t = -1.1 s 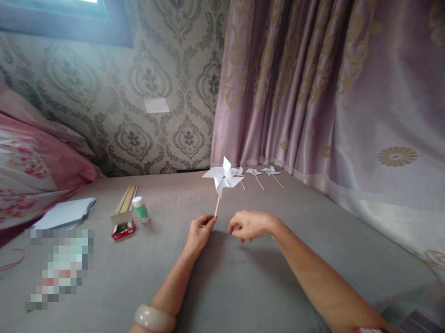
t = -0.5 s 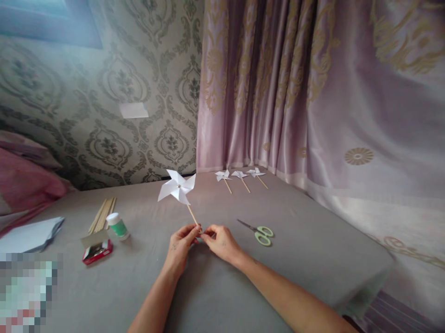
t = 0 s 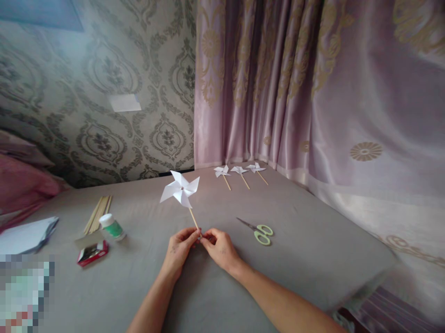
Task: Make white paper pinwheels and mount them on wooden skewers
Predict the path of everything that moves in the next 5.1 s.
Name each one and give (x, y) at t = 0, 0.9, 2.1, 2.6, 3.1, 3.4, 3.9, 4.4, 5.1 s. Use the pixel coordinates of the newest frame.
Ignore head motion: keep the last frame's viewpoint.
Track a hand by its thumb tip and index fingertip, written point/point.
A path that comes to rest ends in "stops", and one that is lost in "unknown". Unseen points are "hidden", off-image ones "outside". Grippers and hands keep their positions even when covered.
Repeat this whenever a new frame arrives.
white paper pinwheel on wooden skewer: (184, 192) (196, 181) (205, 177) stops
left hand: (203, 231)/(203, 232) (193, 225)/(193, 227) (193, 224)/(194, 228) (192, 224)/(195, 228) (193, 224)/(195, 228) (193, 224)/(194, 228) (193, 224)/(194, 228) (193, 224)/(195, 229) (196, 230)/(198, 235)
right hand: (201, 239)/(200, 240) (209, 214)/(208, 214) (209, 193)/(212, 193) (209, 194)/(211, 192) unknown

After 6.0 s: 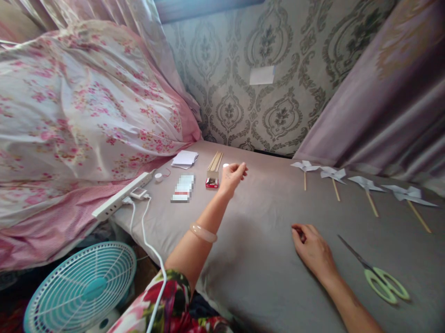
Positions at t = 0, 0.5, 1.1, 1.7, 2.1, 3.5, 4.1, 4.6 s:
square white paper sheet: (185, 158) (185, 158) (188, 156) (188, 156) (188, 156) (184, 151) (181, 141) (185, 132)
left hand: (244, 164)/(247, 172) (196, 157)/(196, 157) (192, 159)/(188, 159) (192, 162)/(186, 163) (187, 159)/(186, 161) (186, 154)/(184, 157) (177, 146)/(175, 146) (183, 142)/(182, 141)

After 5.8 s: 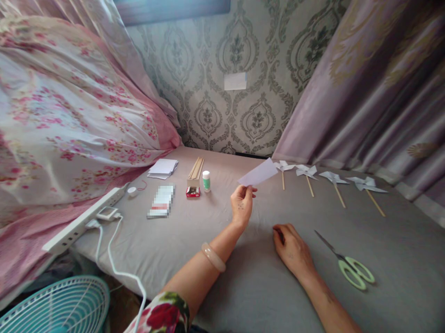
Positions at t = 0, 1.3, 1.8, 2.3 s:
square white paper sheet: (259, 173) (268, 212) stops
left hand: (251, 187)/(254, 191) (255, 208)/(254, 199) (259, 211)/(257, 204) (257, 208)/(257, 208)
right hand: (277, 231)/(272, 229) (334, 252)/(335, 253) (347, 264)/(354, 273) (344, 270)/(352, 274)

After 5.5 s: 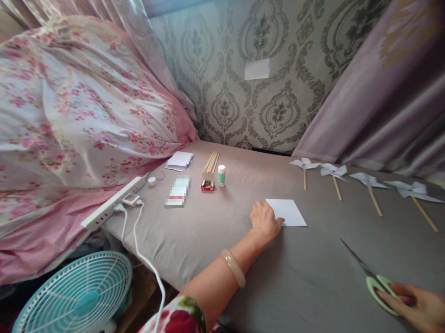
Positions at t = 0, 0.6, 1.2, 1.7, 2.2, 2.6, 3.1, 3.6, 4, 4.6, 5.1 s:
green-handled scissors: hidden (352, 253) (327, 202) (310, 214) (297, 216) (297, 228) (300, 235) stops
square white paper sheet: (286, 212) (288, 212) (278, 183) (272, 176) (273, 177) (281, 180) (295, 187) stops
left hand: (283, 220)/(268, 210) (277, 218)/(272, 214) (278, 196)/(272, 200) (279, 190)/(270, 195) (279, 193)/(271, 197) (287, 198)/(278, 202) (298, 207)/(290, 210) stops

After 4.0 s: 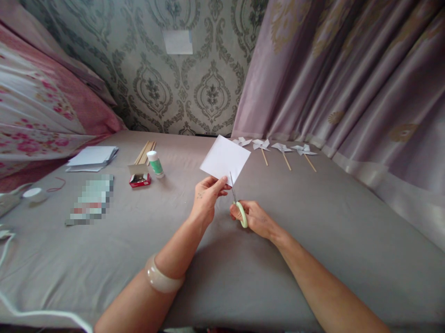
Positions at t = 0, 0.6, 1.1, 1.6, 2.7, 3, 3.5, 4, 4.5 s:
square white paper sheet: (226, 159) (225, 160) (224, 160) (226, 160) (231, 163) (230, 164) (230, 164) (231, 165) (234, 164)

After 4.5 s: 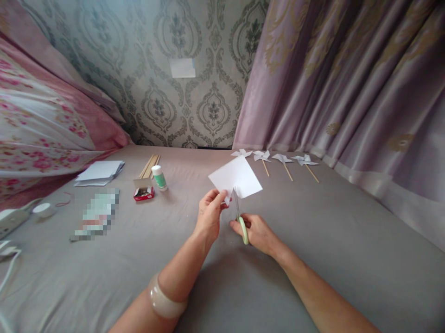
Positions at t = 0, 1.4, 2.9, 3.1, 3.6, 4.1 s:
green-handled scissors: (240, 216) (274, 197) (239, 217) stops
square white paper sheet: (236, 178) (244, 187) (225, 173) stops
left hand: (229, 191)/(226, 194) (247, 203)/(244, 201) (230, 191)/(225, 195) stops
right hand: (229, 224)/(241, 232) (255, 199)/(259, 207) (228, 225)/(240, 235) stops

